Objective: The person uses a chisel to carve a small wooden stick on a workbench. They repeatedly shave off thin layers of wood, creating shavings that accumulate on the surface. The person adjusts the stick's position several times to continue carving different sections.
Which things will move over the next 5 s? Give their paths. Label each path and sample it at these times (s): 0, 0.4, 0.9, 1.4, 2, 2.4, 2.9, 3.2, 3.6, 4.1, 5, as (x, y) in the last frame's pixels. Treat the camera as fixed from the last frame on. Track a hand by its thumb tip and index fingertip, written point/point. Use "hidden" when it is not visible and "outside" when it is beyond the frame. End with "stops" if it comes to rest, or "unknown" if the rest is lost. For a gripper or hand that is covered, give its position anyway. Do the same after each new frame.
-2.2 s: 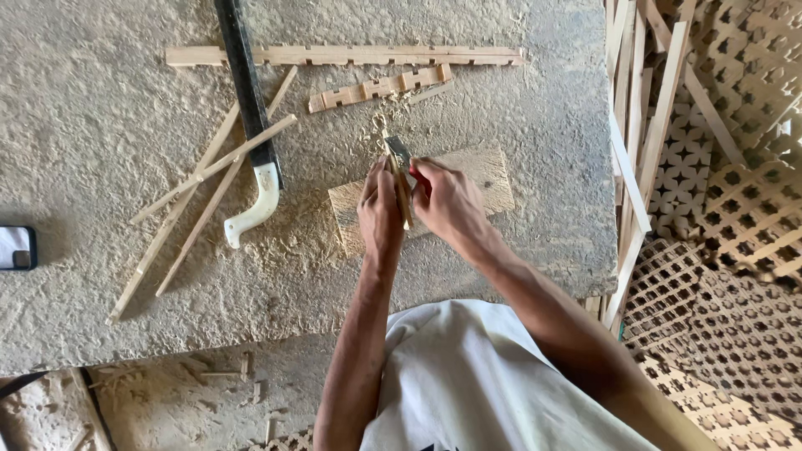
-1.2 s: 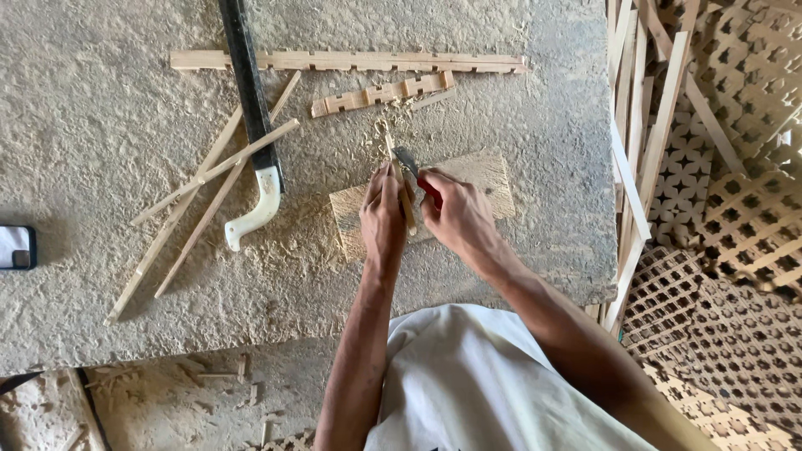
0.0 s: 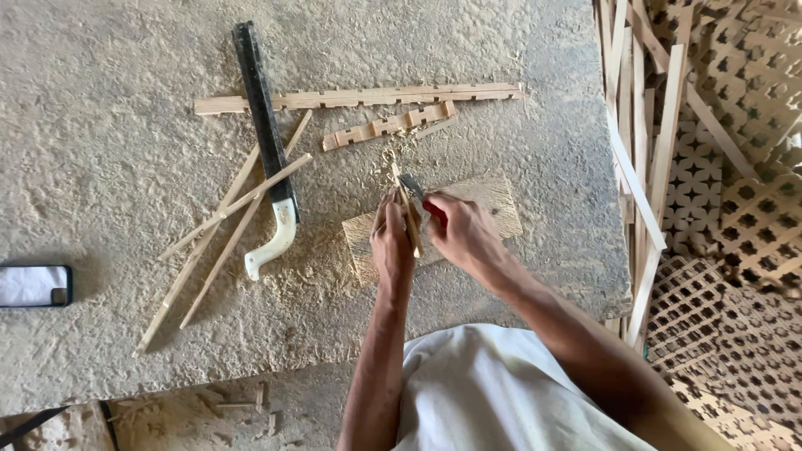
red-handled chisel: (435, 212) (436, 216) (424, 213) (430, 211) (430, 207) (433, 213) (426, 205) (423, 200) (421, 205) (422, 205) (431, 213)
right hand: (434, 219)/(427, 213) (438, 227)/(428, 213) (430, 216)/(420, 203) (433, 216)/(423, 204) (433, 215)/(423, 202) (436, 220)/(425, 207) (426, 210)/(418, 200) (423, 205)/(414, 195) (423, 209)/(415, 198) (424, 208)/(416, 198) (428, 217)/(419, 212)

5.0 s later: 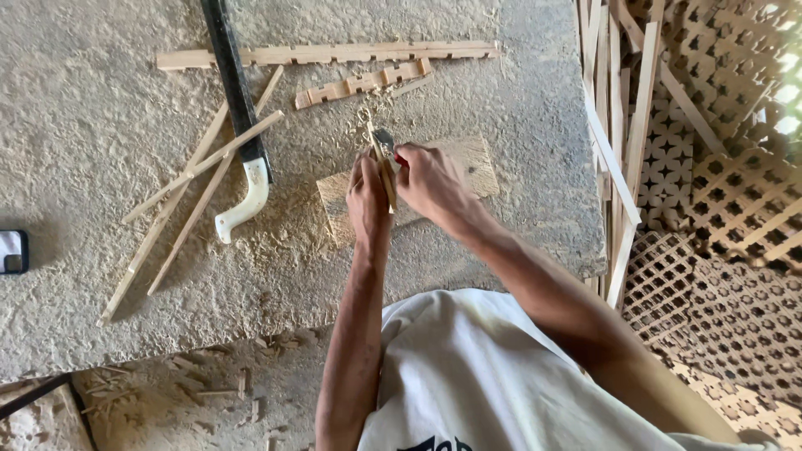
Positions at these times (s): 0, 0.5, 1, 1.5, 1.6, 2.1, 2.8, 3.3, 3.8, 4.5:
red-handled chisel: (407, 168) (401, 170) (402, 167) (407, 163) (408, 165) (397, 152) (398, 153) (401, 160) stops
right hand: (404, 172)/(395, 168) (400, 174)/(391, 169) (402, 170)/(394, 166) (409, 168)/(396, 159) (412, 168)/(398, 158) (402, 156)/(389, 144) (401, 160)/(390, 146) (401, 164)/(393, 152) (404, 168)/(393, 156) (406, 164)/(397, 159)

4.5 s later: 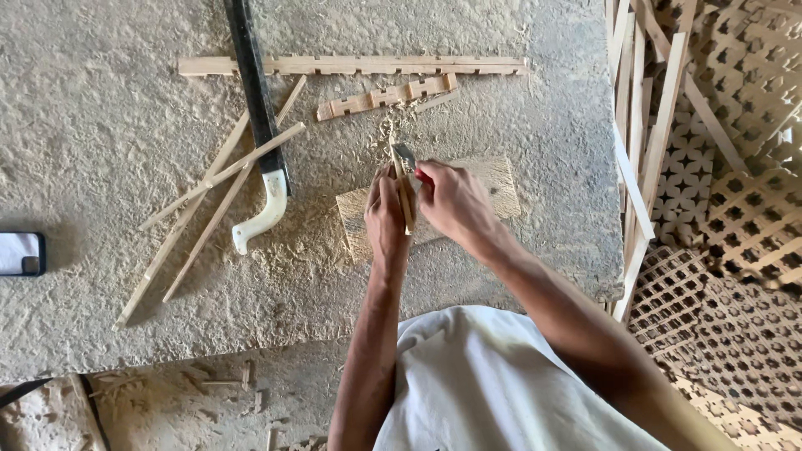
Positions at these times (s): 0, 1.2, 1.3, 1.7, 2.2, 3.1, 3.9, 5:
small thin wooden stick: (402, 190) (409, 189) (409, 189) (402, 205) (410, 227) (404, 221) (404, 210) (401, 210)
red-handled chisel: (427, 182) (465, 207) (471, 217) (480, 218) (471, 181) (458, 224) (436, 225) (429, 227)
left hand: (408, 185)/(400, 195) (420, 191)/(413, 181) (424, 197)/(413, 183) (399, 227)/(395, 212) (410, 256)/(403, 237) (402, 222)/(412, 218) (417, 209)/(415, 207) (415, 201)/(419, 218)
right hand: (429, 187)/(419, 180) (471, 230)/(464, 201) (479, 243)/(472, 214) (474, 231)/(474, 199) (439, 169)/(449, 163) (448, 217)/(451, 186) (430, 231)/(427, 200) (424, 233)/(419, 204)

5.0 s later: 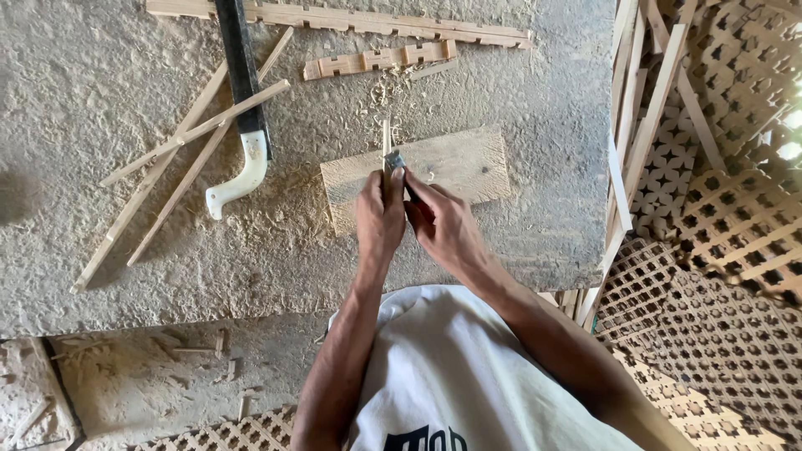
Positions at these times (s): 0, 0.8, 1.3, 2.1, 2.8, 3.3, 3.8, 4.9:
small thin wooden stick: (387, 180) (392, 181) (390, 186) (392, 189) (398, 186) (398, 191) (403, 184) (406, 194)
red-handled chisel: (416, 200) (419, 198) (419, 194) (417, 200) (424, 195) (425, 194) (432, 194) (438, 192)
left hand: (402, 172)/(406, 190) (399, 175)/(407, 193) (406, 169)/(405, 207) (393, 169)/(405, 196) (402, 162)/(414, 190) (409, 169)/(410, 208) (412, 170)/(422, 189) (402, 166)/(420, 176)
right hand: (410, 207)/(407, 176) (415, 205)/(410, 170) (415, 196)/(407, 161) (415, 208)/(404, 170) (423, 204)/(412, 168) (420, 196)/(413, 163) (424, 198)/(420, 165) (430, 193)/(423, 159)

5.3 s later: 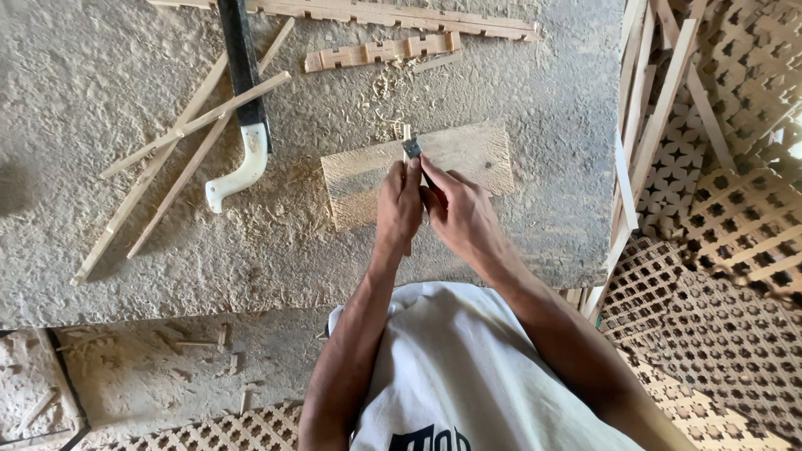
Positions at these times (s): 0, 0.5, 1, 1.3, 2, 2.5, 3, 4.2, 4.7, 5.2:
small thin wooden stick: (407, 189) (399, 198) (401, 193) (400, 200) (404, 203) (403, 197) (399, 202) (400, 204) (406, 196) (403, 205)
left hand: (410, 161)/(421, 180) (407, 157)/(416, 192) (406, 165)/(413, 189) (405, 163)/(417, 193) (407, 168)/(419, 195) (409, 166)/(417, 187) (410, 159)/(420, 196) (413, 163)/(414, 207) (415, 165)/(425, 188) (415, 170)/(417, 208)

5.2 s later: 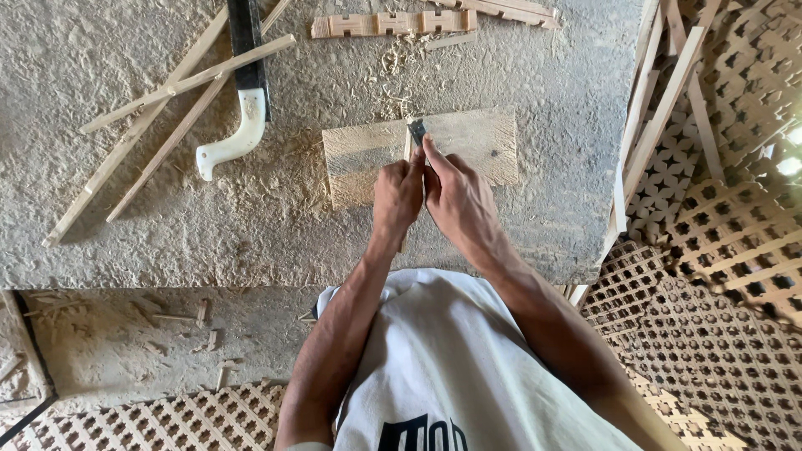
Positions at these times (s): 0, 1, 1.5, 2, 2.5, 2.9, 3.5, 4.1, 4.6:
small thin wooden stick: (405, 187) (416, 158) (415, 165) (414, 166) (410, 171) (413, 182) (411, 182) (416, 180) (412, 186)
left hand: (421, 151)/(419, 191) (425, 127)/(441, 149) (422, 137)/(428, 171) (421, 133)/(430, 167) (417, 141)/(428, 175) (419, 145)/(427, 185) (423, 153)/(428, 189) (422, 145)/(433, 179) (423, 155)/(429, 192)

